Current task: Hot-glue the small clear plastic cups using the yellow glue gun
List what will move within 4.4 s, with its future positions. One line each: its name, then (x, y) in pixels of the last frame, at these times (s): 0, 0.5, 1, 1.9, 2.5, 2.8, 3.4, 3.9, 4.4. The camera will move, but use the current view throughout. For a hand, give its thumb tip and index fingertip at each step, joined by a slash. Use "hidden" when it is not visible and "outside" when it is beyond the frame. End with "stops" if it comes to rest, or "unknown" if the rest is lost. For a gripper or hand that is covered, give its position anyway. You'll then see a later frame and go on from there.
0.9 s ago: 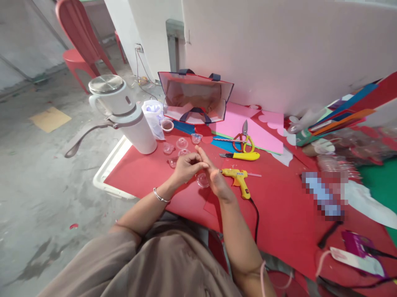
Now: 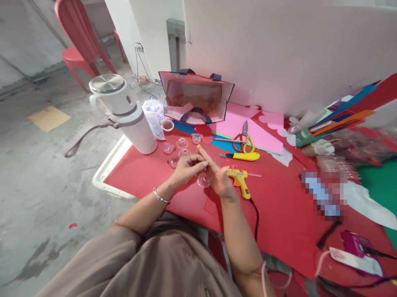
small clear bit of dried glue: (207, 164) (208, 167) (210, 169) (205, 158) (201, 160) (201, 159) (214, 158) (206, 160) (205, 160)
left hand: (210, 162)/(205, 168) (211, 167)/(204, 167) (212, 169)/(204, 167) (206, 160)/(202, 154) (200, 162)/(198, 152) (198, 162)/(198, 154) (199, 169)/(206, 166) (199, 175)/(204, 172) (197, 176)/(203, 173)
right hand: (228, 165)/(198, 149) (225, 167)/(198, 149) (224, 168)/(198, 150) (208, 159)/(207, 156) (204, 163)/(199, 160) (203, 163)/(199, 157) (217, 159)/(212, 155) (210, 161)/(205, 158) (208, 161)/(205, 159)

